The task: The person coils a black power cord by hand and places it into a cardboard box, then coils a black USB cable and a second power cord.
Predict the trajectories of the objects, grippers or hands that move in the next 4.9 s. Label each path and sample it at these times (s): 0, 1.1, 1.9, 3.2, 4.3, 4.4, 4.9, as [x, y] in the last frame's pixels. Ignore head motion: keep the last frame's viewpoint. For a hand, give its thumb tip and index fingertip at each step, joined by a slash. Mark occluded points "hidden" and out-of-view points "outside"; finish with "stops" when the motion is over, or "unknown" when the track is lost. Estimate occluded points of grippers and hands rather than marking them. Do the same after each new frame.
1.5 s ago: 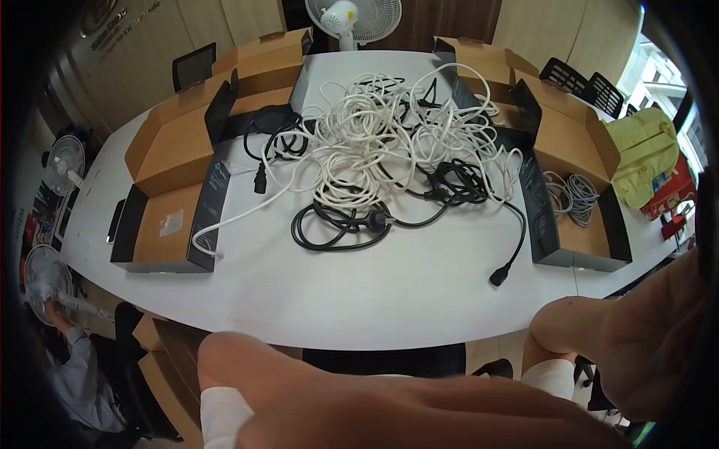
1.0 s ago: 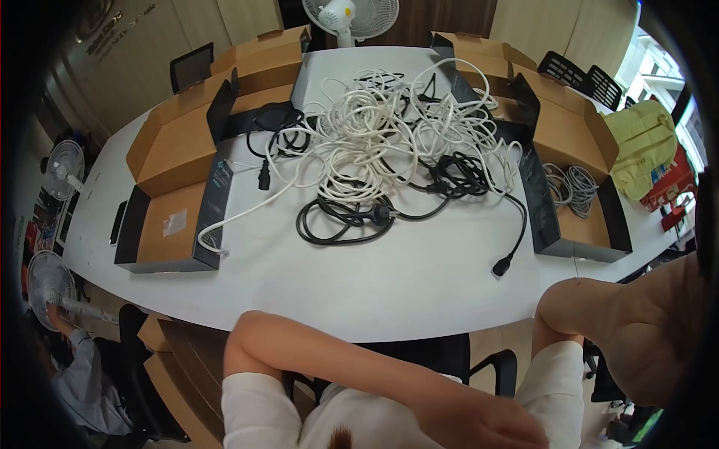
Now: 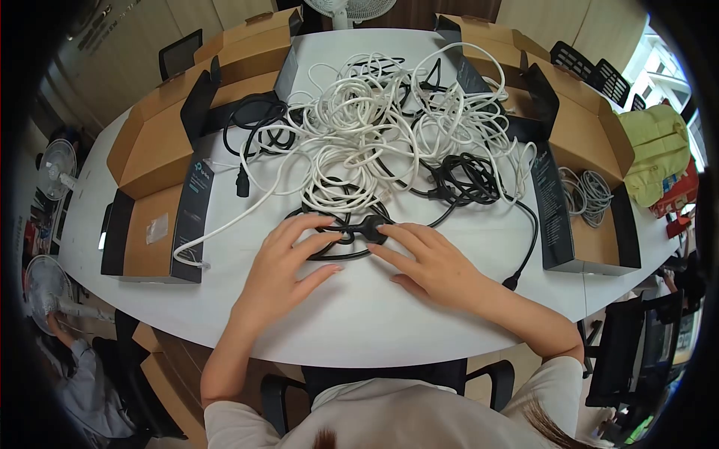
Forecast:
black power cord: [348, 231] [361, 281] [354, 305] [428, 134] [455, 126] [448, 137] [409, 109]
left hand: [340, 276]/[335, 238] [347, 283]/[346, 263] [338, 308]/[335, 285] [418, 180]/[412, 115] [445, 162]/[460, 135] [468, 156]/[482, 132] [465, 48]/[465, 53]
right hand: [402, 276]/[377, 246] [400, 295]/[403, 283] [404, 299]/[413, 272] [616, 79]/[597, 71] [645, 89]/[620, 71] [639, 83]/[611, 67] [562, 70]/[545, 66]

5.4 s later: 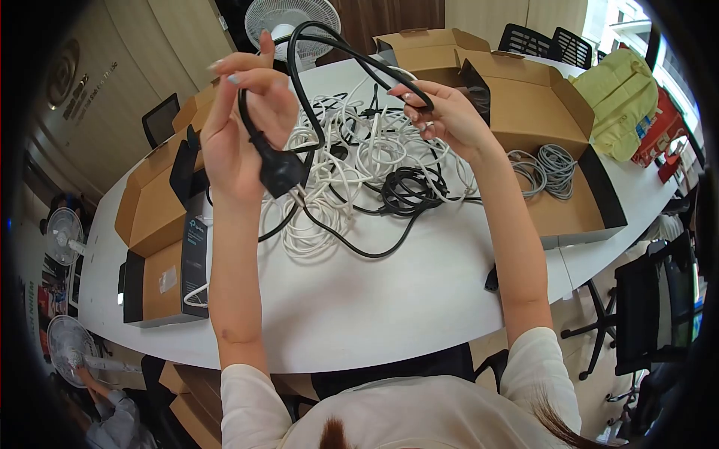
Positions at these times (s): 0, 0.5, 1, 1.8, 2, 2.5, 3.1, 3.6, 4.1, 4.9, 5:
black power cord: [317, 129] [351, 179] [327, 177] [287, 195] [283, 190] [317, 194] [313, 216] [303, 197] [268, 219] [232, 281] [220, 301]
left hand: [232, 69]/[264, 34] [356, 127]/[385, 121] [133, 131]/[128, 113] [70, 209]/[63, 172] [86, 177]/[91, 151] [287, 202]/[284, 176] [276, 309]/[270, 298] [101, 159]/[108, 160] [116, 169]/[118, 170] [149, 333]/[166, 350] [145, 364]/[141, 356]
right hand: [409, 94]/[393, 94] [376, 109]/[375, 108] [439, 74]/[421, 84] [341, 177]/[347, 173] [339, 165]/[344, 157] [365, 117]/[366, 110] [407, 90]/[407, 86] [311, 233]/[298, 202] [331, 238]/[290, 217] [297, 207]/[300, 196] [285, 236]/[290, 226]

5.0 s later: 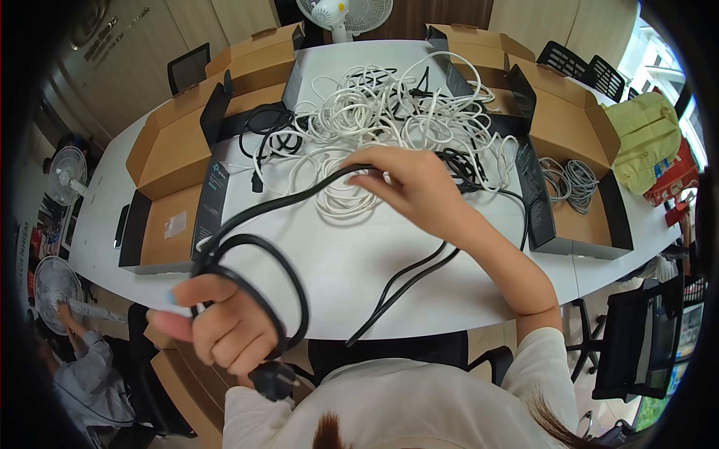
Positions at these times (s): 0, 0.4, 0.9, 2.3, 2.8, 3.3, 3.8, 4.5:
black power cord: [281, 236] [298, 267] [329, 262] [256, 269] [376, 241] [218, 169] [275, 216] [294, 219]
left hand: [157, 310]/[166, 295] [150, 280]/[120, 243] [329, 274]/[325, 263] [229, 204]/[224, 207] [268, 330]/[299, 317] [79, 276]/[102, 176] [304, 214]/[269, 167] [205, 245]/[227, 163]
right hand: [357, 181]/[360, 172] [365, 265]/[363, 256] [378, 225]/[360, 219] [392, 286]/[362, 270] [517, 66]/[497, 63] [411, 146]/[405, 137] [398, 195]/[403, 179] [345, 223]/[340, 203]

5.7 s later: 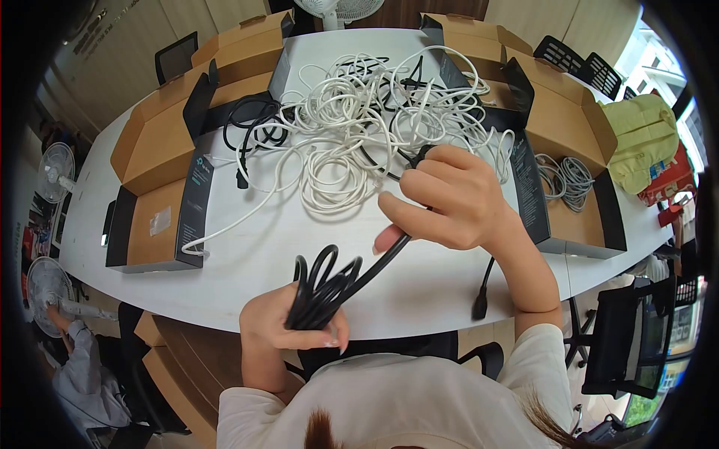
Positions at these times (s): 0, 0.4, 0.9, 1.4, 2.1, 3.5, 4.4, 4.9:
black power cord: [337, 283] [188, 280] [203, 284] [299, 265] [321, 274] [115, 217] [136, 214] [144, 210]
left hand: [333, 344]/[344, 334] [114, 354]/[114, 367] [201, 240]/[152, 222] [315, 329]/[330, 258] [276, 320]/[284, 327] [97, 217]/[99, 214] [130, 207]/[115, 193] [143, 201]/[133, 186]
right hand: [384, 225]/[403, 204] [388, 188]/[385, 175] [342, 328]/[304, 324] [384, 313]/[341, 323] [344, 272]/[315, 226] [322, 298]/[297, 254] unknown

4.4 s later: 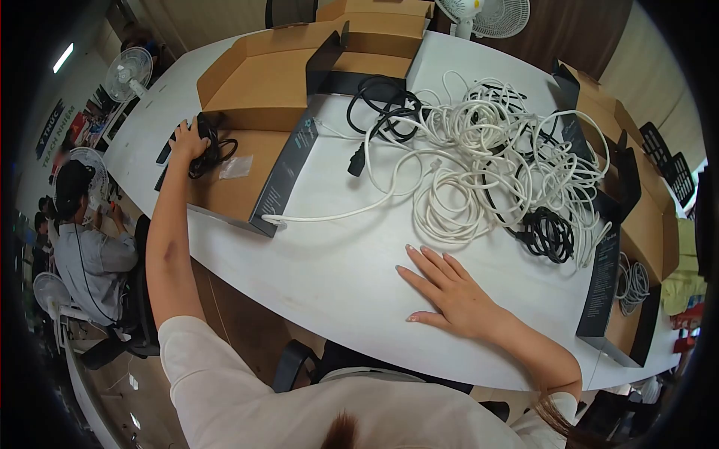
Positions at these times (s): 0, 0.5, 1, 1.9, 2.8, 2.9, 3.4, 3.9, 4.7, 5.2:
black power cord: [209, 148] [219, 147] [218, 148] [212, 150] [549, 140] [529, 148] [520, 244] [514, 267] [507, 286] [498, 270]
left hand: [204, 139]/[192, 118] [221, 138]/[215, 117] [217, 139]/[212, 129] [207, 137]/[200, 131] [504, 13]/outside [502, 71]/[484, 60] [514, 225]/[509, 227] [503, 262]/[504, 257] [485, 287]/[487, 252] [426, 249]/[430, 246]

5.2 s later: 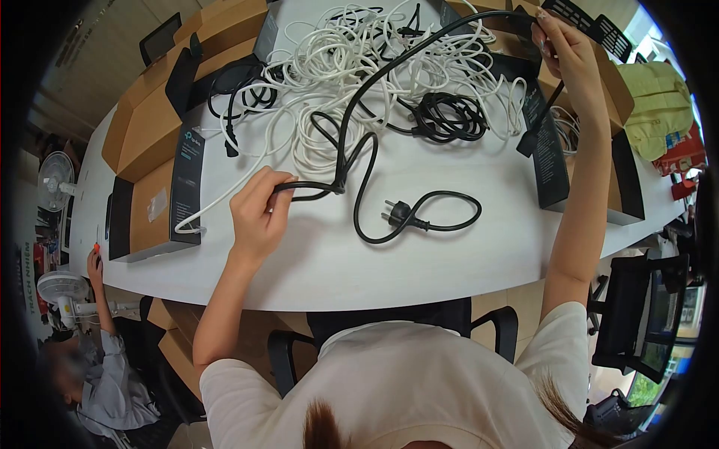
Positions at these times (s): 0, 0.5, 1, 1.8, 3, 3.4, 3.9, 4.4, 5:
black power cord: [359, 168] [363, 155] [374, 149] [289, 176] [238, 228] [241, 204] [215, 184] [273, 202] [273, 196]
left hand: [289, 185]/[289, 181] [397, 241]/[417, 230] [435, 184]/[433, 205] [207, 119]/[202, 105] [60, 268]/[81, 257] [75, 263]/[78, 270] [86, 350]/[90, 333] [153, 286]/[189, 319] [100, 278]/[117, 277]
right hand: [542, 17]/[540, 43] [508, 11]/[506, 38] [467, 39]/[460, 29] [341, 184]/[331, 167] [334, 205]/[332, 185] [384, 128]/[380, 122] [434, 44]/[432, 44] [382, 82]/[381, 64] [299, 212]/[287, 187]

